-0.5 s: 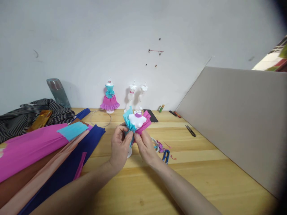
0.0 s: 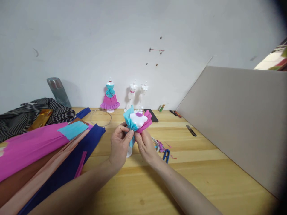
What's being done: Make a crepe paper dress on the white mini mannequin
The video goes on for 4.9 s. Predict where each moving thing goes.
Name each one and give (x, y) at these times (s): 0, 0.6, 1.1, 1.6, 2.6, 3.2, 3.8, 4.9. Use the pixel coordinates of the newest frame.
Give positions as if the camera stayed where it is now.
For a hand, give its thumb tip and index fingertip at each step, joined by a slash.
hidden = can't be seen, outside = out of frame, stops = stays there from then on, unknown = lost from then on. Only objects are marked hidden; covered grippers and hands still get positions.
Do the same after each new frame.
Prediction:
left hand: (134, 130)/(129, 134) (131, 129)/(128, 134) (130, 128)/(129, 131) (130, 127)/(131, 127) (130, 126)/(130, 126) (130, 124)/(128, 125) (128, 124)/(127, 125) (131, 128)/(131, 123)

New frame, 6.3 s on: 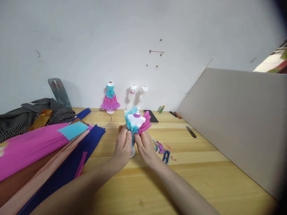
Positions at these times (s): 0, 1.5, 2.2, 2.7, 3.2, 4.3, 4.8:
left hand: (130, 130)/(135, 134) (131, 131)/(136, 129) (131, 131)/(136, 129) (133, 131)/(137, 130) (131, 129)/(133, 132) (132, 131)/(128, 134) (131, 131)/(128, 134)
right hand: (135, 132)/(130, 130) (136, 133)/(134, 139) (135, 132)/(130, 132) (135, 131)/(131, 131) (135, 132)/(129, 132) (136, 131)/(134, 136) (136, 131)/(131, 133)

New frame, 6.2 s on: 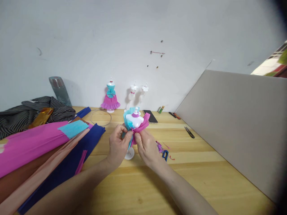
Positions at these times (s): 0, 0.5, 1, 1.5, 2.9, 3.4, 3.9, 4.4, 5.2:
white mini mannequin with purple neck: (135, 123) (135, 123) (138, 125) (137, 127) (133, 130) stops
pleated light blue crepe paper: (129, 124) (129, 125) (134, 125) (134, 128) (130, 130) stops
left hand: (132, 131)/(127, 136) (131, 130)/(127, 137) (135, 128)/(134, 133) (132, 122)/(132, 131) (130, 131)/(125, 138) (131, 131)/(127, 137) (129, 130)/(127, 136) (130, 130)/(128, 136) (130, 131)/(131, 135)
right hand: (136, 132)/(132, 137) (135, 131)/(133, 137) (139, 127)/(138, 134) (138, 124)/(139, 134) (134, 128)/(136, 137) (134, 128)/(137, 137) (134, 128)/(137, 137) (134, 128)/(137, 138) (133, 129)/(133, 137)

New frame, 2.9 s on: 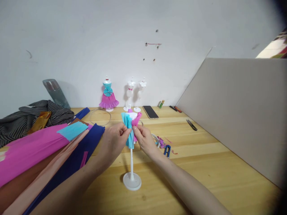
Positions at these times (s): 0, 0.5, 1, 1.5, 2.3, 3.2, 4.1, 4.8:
white mini mannequin with purple neck: (131, 128) (131, 128) (132, 128) (131, 128) (132, 129) (133, 128) (132, 127) (137, 121)
pleated pink crepe paper: (136, 122) (136, 122) (136, 123) (135, 124) (136, 123) (137, 123) (138, 122) (146, 124)
left hand: (128, 130)/(124, 137) (129, 129)/(126, 136) (128, 128)/(126, 135) (128, 128)/(127, 135) (128, 129)/(130, 133) (128, 126)/(124, 132) (127, 126)/(125, 135) (133, 131)/(132, 126)
right hand: (132, 126)/(136, 135) (133, 126)/(136, 135) (132, 126)/(137, 135) (133, 127)/(136, 136) (132, 127)/(133, 135) (132, 126)/(134, 135) (133, 127)/(134, 136) (138, 129)/(138, 138)

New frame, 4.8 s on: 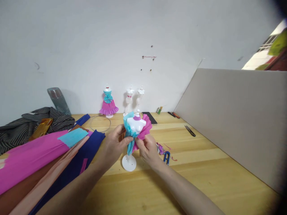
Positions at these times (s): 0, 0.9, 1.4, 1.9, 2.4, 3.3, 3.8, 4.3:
white mini mannequin with purple neck: (136, 127) (134, 128) (134, 129) (135, 130) (135, 130) (130, 126) (131, 127) (132, 128)
pleated light blue crepe paper: (130, 133) (128, 133) (129, 134) (130, 137) (131, 139) (127, 134) (128, 135) (126, 131)
pleated pink crepe paper: (144, 130) (141, 130) (141, 132) (143, 132) (143, 131) (138, 129) stops
left hand: (132, 137)/(131, 132) (129, 135)/(132, 139) (131, 138)/(132, 145) (133, 141)/(137, 141) (136, 139)/(138, 136) (131, 135)/(132, 135) (132, 135)/(131, 138) (131, 137)/(133, 134)
right hand: (136, 135)/(137, 144) (133, 135)/(136, 146) (133, 137)/(135, 125) (133, 139)/(132, 132) (135, 138)/(134, 132) (139, 131)/(132, 129) (137, 132)/(135, 138) (134, 136)/(133, 144)

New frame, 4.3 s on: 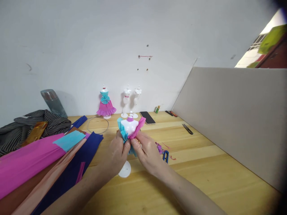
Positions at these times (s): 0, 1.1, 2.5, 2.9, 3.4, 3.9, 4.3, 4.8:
white mini mannequin with purple neck: (130, 129) (128, 129) (132, 129) (132, 129) (137, 132) (134, 137) (131, 141) (132, 141)
pleated light blue crepe paper: (123, 133) (123, 134) (126, 132) (125, 132) (137, 127) (131, 133) (130, 136) (129, 137)
pleated pink crepe paper: (137, 130) (136, 130) (141, 129) (140, 129) (145, 145) hidden hidden hidden
left hand: (129, 139)/(131, 135) (126, 137)/(130, 137) (128, 138)/(131, 141) (128, 138)/(130, 142) (121, 125)/(129, 129) (118, 125)/(117, 128) (114, 123)/(113, 131) (117, 131)/(117, 131)
right hand: (131, 138)/(130, 146) (129, 140)/(129, 146) (131, 137)/(129, 144) (131, 138)/(129, 144) (135, 129)/(131, 135) unknown

